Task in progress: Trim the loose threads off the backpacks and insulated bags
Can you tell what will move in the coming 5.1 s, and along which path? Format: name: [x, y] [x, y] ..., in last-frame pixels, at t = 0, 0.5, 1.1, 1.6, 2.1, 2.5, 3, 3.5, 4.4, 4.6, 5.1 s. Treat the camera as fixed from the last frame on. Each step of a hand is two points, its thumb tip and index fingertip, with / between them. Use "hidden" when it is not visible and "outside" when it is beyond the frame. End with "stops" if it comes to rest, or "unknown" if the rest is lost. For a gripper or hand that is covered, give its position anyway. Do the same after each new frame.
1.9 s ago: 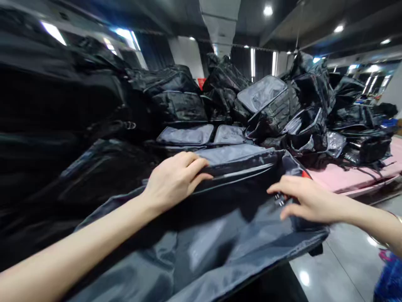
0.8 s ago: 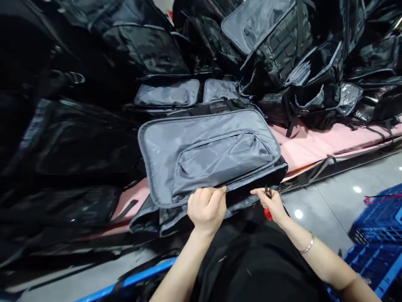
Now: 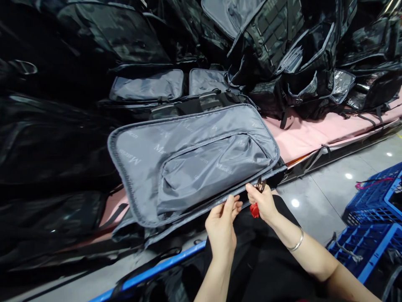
camouflage backpack with gray lining: [195, 166] [193, 166] [194, 165] [194, 165] [194, 164] [194, 164] [190, 167] [187, 165] [185, 171] [186, 170] [194, 165]
black thread snips with red handle: [258, 193] [258, 197] [258, 197] [260, 196] [257, 198] [253, 198] [256, 199] [293, 183] [283, 188] stops
left hand: [232, 195]/[233, 198] [231, 191]/[231, 197] [233, 192]/[232, 196] [234, 192]/[233, 194] [232, 193]/[233, 196] [233, 193]/[233, 196] [230, 192]/[230, 196] [228, 191]/[226, 198] [215, 223]/[213, 224] [205, 234]/[204, 235] [204, 229]/[200, 233]
right hand: [246, 184]/[256, 194] [257, 200]/[257, 195] [254, 200]/[255, 195] [255, 199]/[258, 194] [254, 201]/[254, 196] [251, 202]/[249, 197] [254, 202]/[254, 198] [285, 175]/[283, 177] [277, 186]/[279, 186] stops

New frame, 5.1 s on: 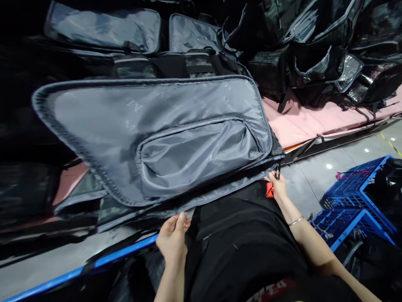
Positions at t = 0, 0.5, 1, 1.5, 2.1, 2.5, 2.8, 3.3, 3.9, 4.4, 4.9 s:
camouflage backpack with gray lining: [176, 143] [186, 143] [184, 142] [212, 180] [214, 168] [214, 153] [203, 153] [199, 151] [198, 150] [197, 153] [200, 148]
black thread snips with red handle: [276, 176] [279, 177] [286, 156] [292, 159] [301, 149] [299, 151] [257, 199] [211, 204] [206, 206] [228, 190] [199, 196]
left hand: [187, 214]/[182, 217] [182, 215]/[181, 217] [121, 228]/[118, 217] [119, 240]/[133, 224] [105, 217]/[129, 212] [144, 211]/[163, 207] [167, 206]/[175, 201] [170, 209]/[178, 202] [170, 210]/[177, 205] [154, 225]/[160, 215] [130, 208]/[130, 212]
right hand: [269, 172]/[271, 174] [275, 172]/[274, 174] [276, 152]/[274, 146] [282, 160]/[278, 165] [287, 149]/[286, 149] [289, 147]/[289, 146] [258, 187]/[257, 177] [208, 211]/[206, 203] [200, 210]/[200, 203] [227, 193]/[220, 183] [205, 185]/[190, 186]

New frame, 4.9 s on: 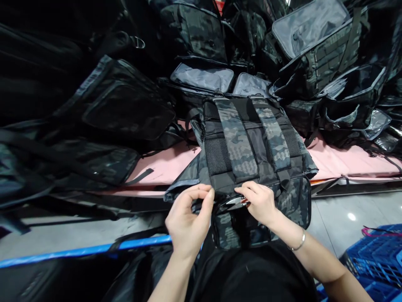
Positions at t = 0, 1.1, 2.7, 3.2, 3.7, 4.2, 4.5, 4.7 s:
camouflage backpack with gray lining: [251, 164] [246, 156] [229, 152] [234, 154] [246, 162] [247, 153] stops
black thread snips with red handle: [240, 201] [315, 177] [285, 200] [290, 199] [306, 185] [297, 179] [299, 182] [299, 186]
left hand: [207, 194]/[205, 197] [250, 237]/[255, 231] [251, 212]/[248, 220] [262, 211]/[263, 214] [265, 241]/[263, 241] [209, 157]/[208, 142] [208, 163]/[201, 144] [206, 164]/[199, 147]
right hand: [245, 193]/[235, 191] [309, 175]/[309, 171] [276, 199]/[280, 196] [281, 196]/[284, 194] [298, 182]/[299, 179] [291, 174]/[289, 170] [295, 169]/[289, 175] [294, 170]/[290, 177]

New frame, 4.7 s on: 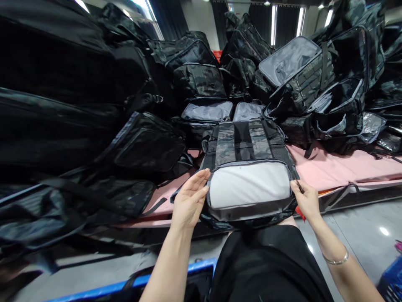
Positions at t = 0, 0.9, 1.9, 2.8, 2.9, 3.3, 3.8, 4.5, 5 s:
black thread snips with red handle: [298, 197] [273, 215] [247, 221] [252, 218] [252, 217] [272, 208] [293, 221] [285, 222] [285, 221]
left hand: [212, 187]/[205, 172] [236, 220]/[237, 211] [244, 227]/[245, 224] [239, 227]/[240, 220] [240, 228]/[240, 221] [236, 228]/[231, 221] [266, 220]/[267, 217] [266, 228]/[266, 219] [263, 231]/[257, 224]
right hand: [291, 182]/[290, 190] [272, 218]/[267, 208] [250, 217]/[243, 218] [254, 219]/[248, 213] [254, 218]/[247, 214] [268, 209]/[264, 203] [287, 222]/[286, 214] [283, 225]/[280, 221] [279, 226]/[278, 216]

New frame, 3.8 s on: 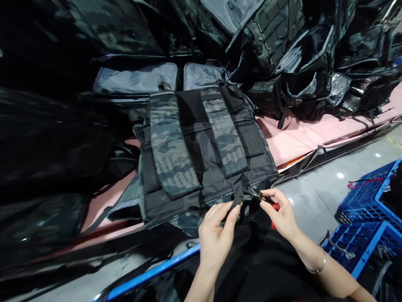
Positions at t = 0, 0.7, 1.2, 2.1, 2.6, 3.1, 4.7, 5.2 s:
camouflage backpack with gray lining: [202, 155] [206, 154] [207, 155] [206, 156] [205, 157] [204, 162] [215, 153] [226, 159]
black thread snips with red handle: [268, 200] [259, 205] [258, 204] [259, 211] [248, 211] [256, 208] [322, 167] [301, 185]
left hand: [238, 208]/[239, 204] [239, 216]/[239, 206] [235, 221]/[228, 215] [234, 222]/[232, 216] [236, 223]/[235, 218] [236, 219]/[230, 206] unknown
right hand: [262, 202]/[261, 195] [257, 207]/[253, 205] [252, 211]/[251, 201] [255, 214]/[252, 205] [250, 214]/[245, 210] [256, 211]/[252, 209] [312, 163]/[306, 163] [286, 187]/[289, 188]

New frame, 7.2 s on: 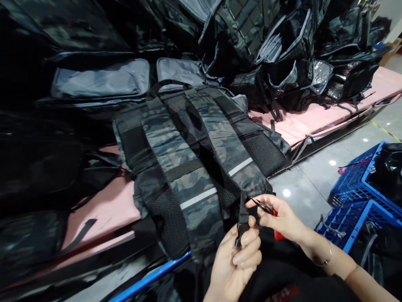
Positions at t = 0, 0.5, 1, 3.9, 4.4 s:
black thread snips with red handle: [266, 208] [281, 190] [266, 201] [300, 174] [276, 188]
left hand: [247, 229]/[250, 226] [248, 232]/[242, 226] [234, 227]/[222, 224] [267, 231]/[274, 230] [242, 213]/[246, 213]
right hand: [256, 218]/[249, 211] [267, 195]/[270, 200] [256, 202]/[257, 200] [290, 171]/[290, 177] [271, 197]/[267, 185]

